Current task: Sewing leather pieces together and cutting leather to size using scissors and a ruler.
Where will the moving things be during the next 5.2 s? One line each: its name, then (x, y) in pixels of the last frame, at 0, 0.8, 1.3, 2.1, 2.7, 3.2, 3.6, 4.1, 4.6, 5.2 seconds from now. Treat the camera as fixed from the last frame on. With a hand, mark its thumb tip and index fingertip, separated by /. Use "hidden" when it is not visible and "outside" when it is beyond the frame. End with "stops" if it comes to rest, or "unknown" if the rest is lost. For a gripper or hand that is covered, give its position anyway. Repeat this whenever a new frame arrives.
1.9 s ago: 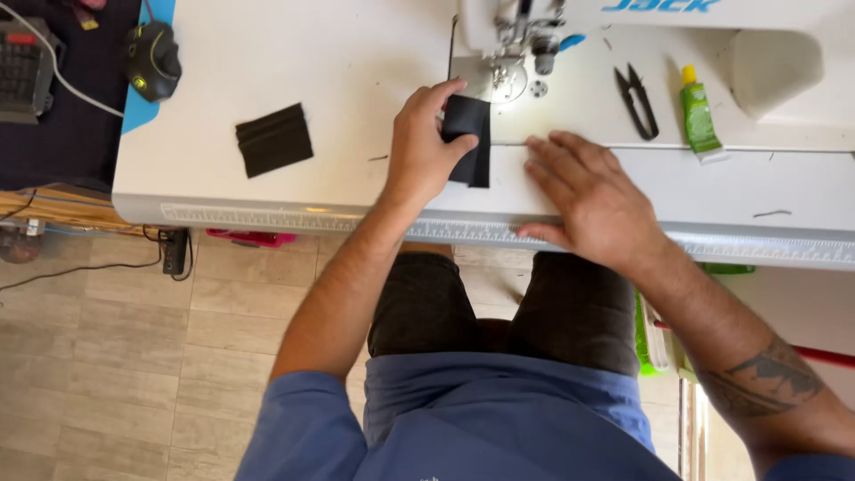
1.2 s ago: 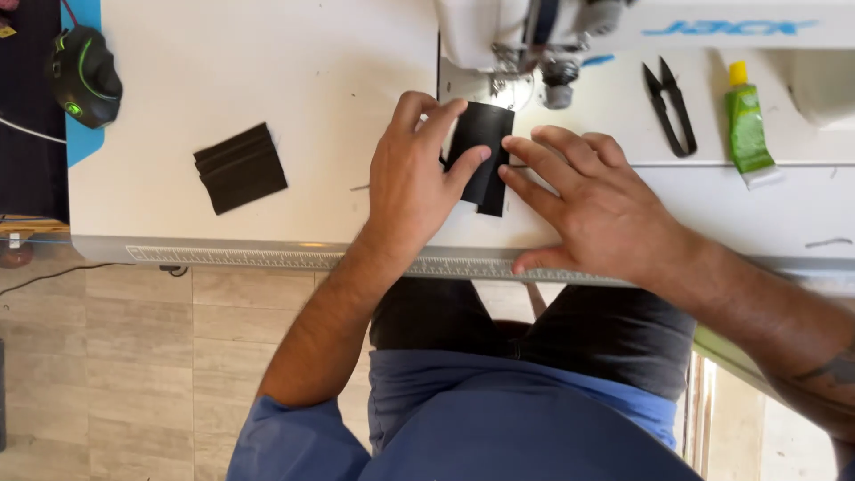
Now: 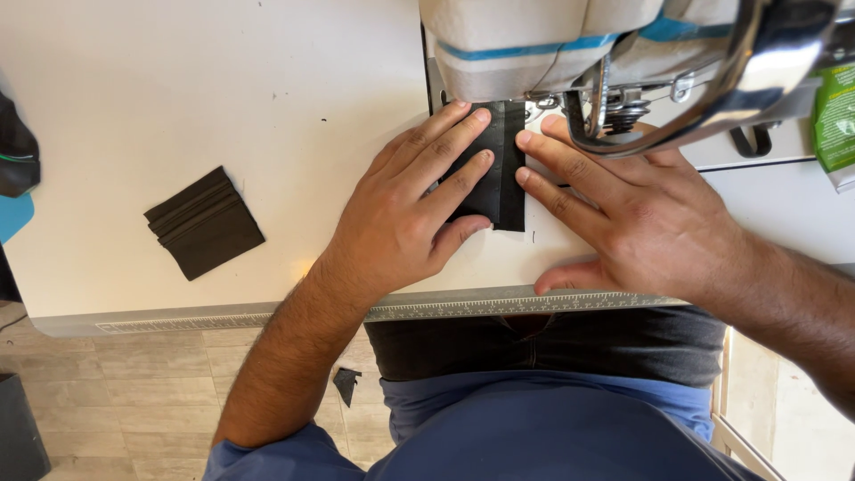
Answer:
left hand: (498, 214)/(487, 156) (489, 203)/(489, 158) (486, 205)/(495, 155) (486, 207)/(494, 156) (491, 215)/(493, 166) (487, 215)/(495, 165) (484, 215)/(495, 164) (487, 215)/(492, 166) (494, 223)/(475, 175) (495, 216)/(491, 161)
right hand: (526, 284)/(527, 170) (525, 286)/(525, 170) (522, 286)/(523, 169) (527, 270)/(527, 159) (520, 241)/(528, 158) (512, 245)/(505, 153) (508, 248)/(502, 151) (512, 241)/(507, 153) (510, 251)/(504, 153) (508, 250)/(505, 152)

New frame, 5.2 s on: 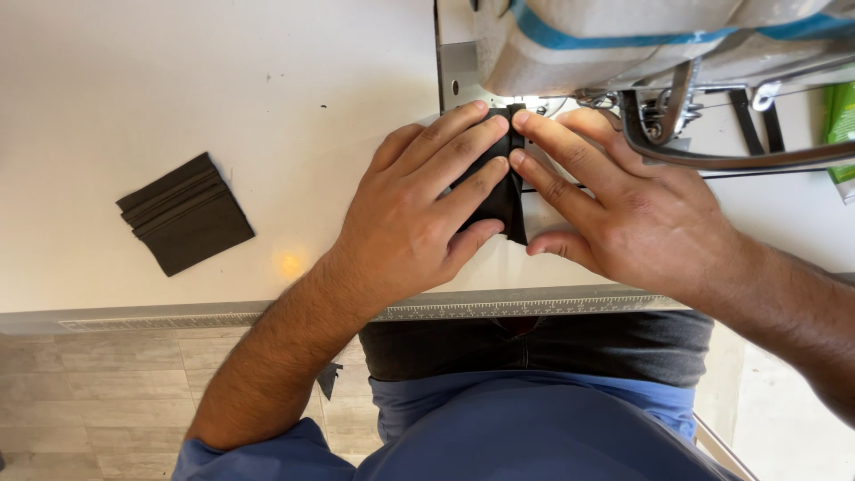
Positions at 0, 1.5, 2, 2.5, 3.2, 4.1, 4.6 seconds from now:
black leather piece with folded edge: (493, 171) (502, 156) (500, 159) (499, 155) (505, 151) stops
left hand: (506, 216)/(505, 158) (511, 197)/(513, 136) (510, 197)/(511, 137) (505, 196)/(511, 135) (513, 195)/(511, 141) (504, 194)/(512, 167) (509, 196)/(523, 169)
right hand: (518, 252)/(519, 149) (522, 230)/(536, 127) (524, 225)/(535, 127) (524, 225)/(533, 125) (539, 229)/(545, 146) (546, 208)/(554, 218) (537, 219)/(552, 224)

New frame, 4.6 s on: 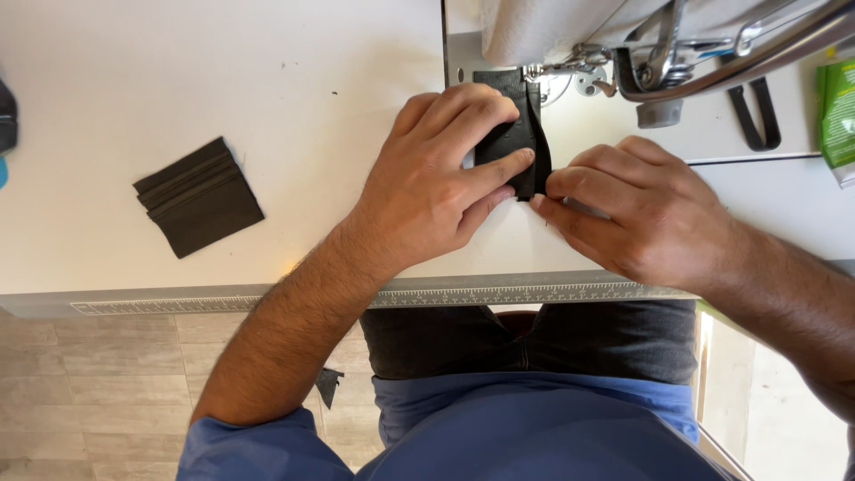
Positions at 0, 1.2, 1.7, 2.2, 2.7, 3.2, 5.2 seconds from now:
left hand: (510, 182)/(524, 154) (514, 186)/(528, 164) (516, 182)/(530, 165) (507, 185)/(526, 162) (506, 194)/(507, 177) (527, 201)/(535, 126) (549, 246)/(528, 130)
right hand: (537, 201)/(552, 207) (565, 201)/(562, 195) (565, 180)/(557, 165) (558, 173)/(539, 157) (564, 173)/(535, 157) (560, 178)/(536, 161) unknown

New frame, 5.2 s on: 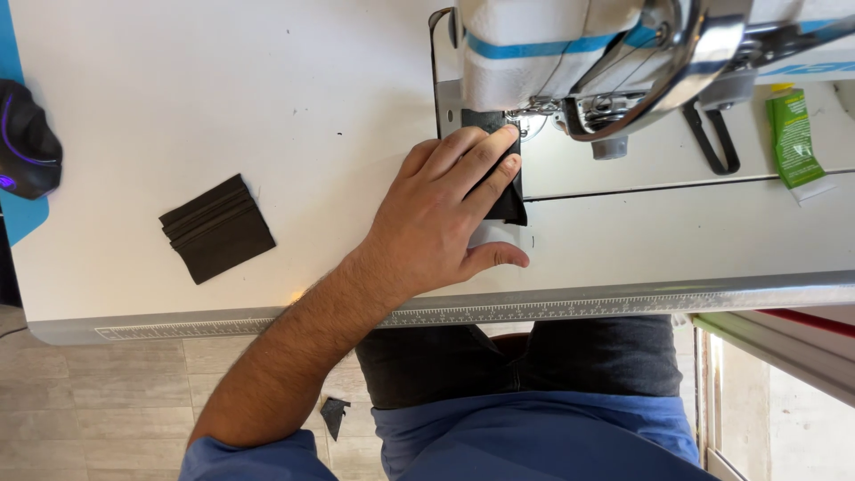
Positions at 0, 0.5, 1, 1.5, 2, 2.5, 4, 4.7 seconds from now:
left hand: (535, 263)/(512, 160) (542, 279)/(518, 169) (539, 266)/(516, 157) (543, 273)/(515, 153) (543, 272)/(514, 153) (543, 276)/(513, 153) (546, 271)/(515, 150) (509, 208)/(517, 151)

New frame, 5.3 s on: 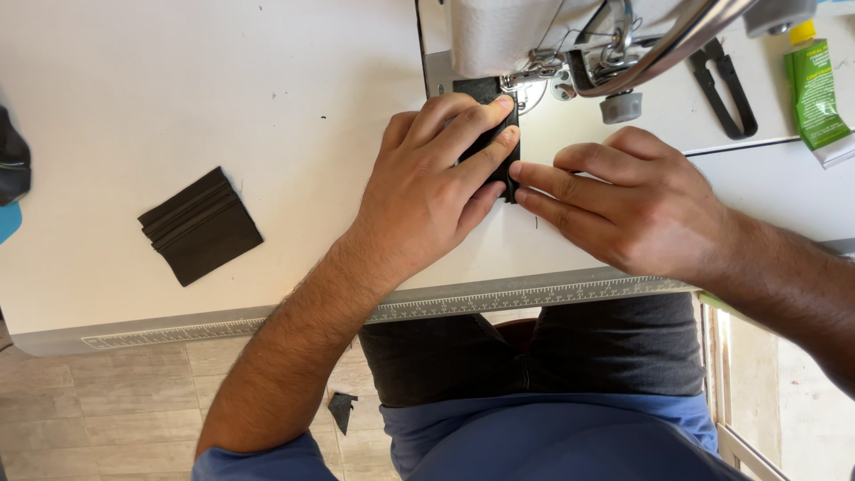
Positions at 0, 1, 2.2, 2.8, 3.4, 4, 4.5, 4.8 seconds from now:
black leather piece with folded edge: (488, 140) (486, 140) (486, 137) (486, 131) (485, 128) (482, 111) (482, 108) (482, 104)
left hand: (493, 180)/(508, 133) (499, 178)/(506, 142) (505, 204)/(502, 135) (504, 192)/(502, 127) (502, 187)/(502, 118) (507, 172)/(501, 108) (487, 152)/(493, 122) (488, 154)/(493, 122)
right hand: (535, 193)/(518, 186) (526, 191)/(519, 188) (530, 199)/(520, 184) (531, 198)/(517, 179) (535, 194)/(518, 171) (535, 191)/(517, 154) stops

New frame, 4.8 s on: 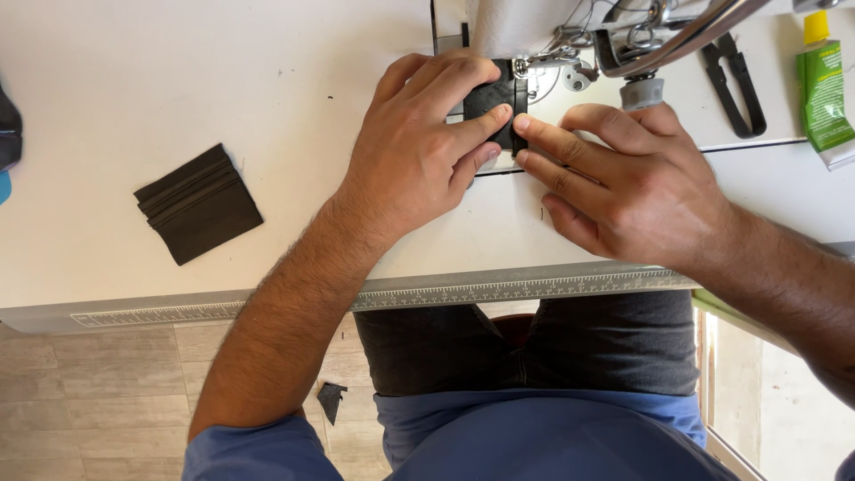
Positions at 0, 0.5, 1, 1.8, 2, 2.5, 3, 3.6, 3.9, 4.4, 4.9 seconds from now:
black leather piece with folded edge: (494, 92) (496, 91) (498, 91) (495, 82) (494, 79) (492, 75) (494, 73) stops
left hand: (496, 144)/(504, 110) (498, 145)/(504, 113) (497, 145)/(502, 114) (493, 135)/(501, 98) (491, 128)/(500, 92) (498, 105)/(499, 78) (500, 103)/(502, 75) (500, 106)/(501, 77) (498, 105)/(497, 71) (496, 89)/(490, 70) (499, 87)/(479, 66)
right hand: (539, 185)/(526, 151) (540, 183)/(525, 153) (541, 186)/(526, 150) (537, 184)/(527, 143) (536, 183)/(527, 137) (535, 185)/(528, 122) (535, 182)/(527, 132) (535, 186)/(524, 132) (535, 185)/(522, 128) (533, 189)/(522, 116) (534, 191)/(533, 123)

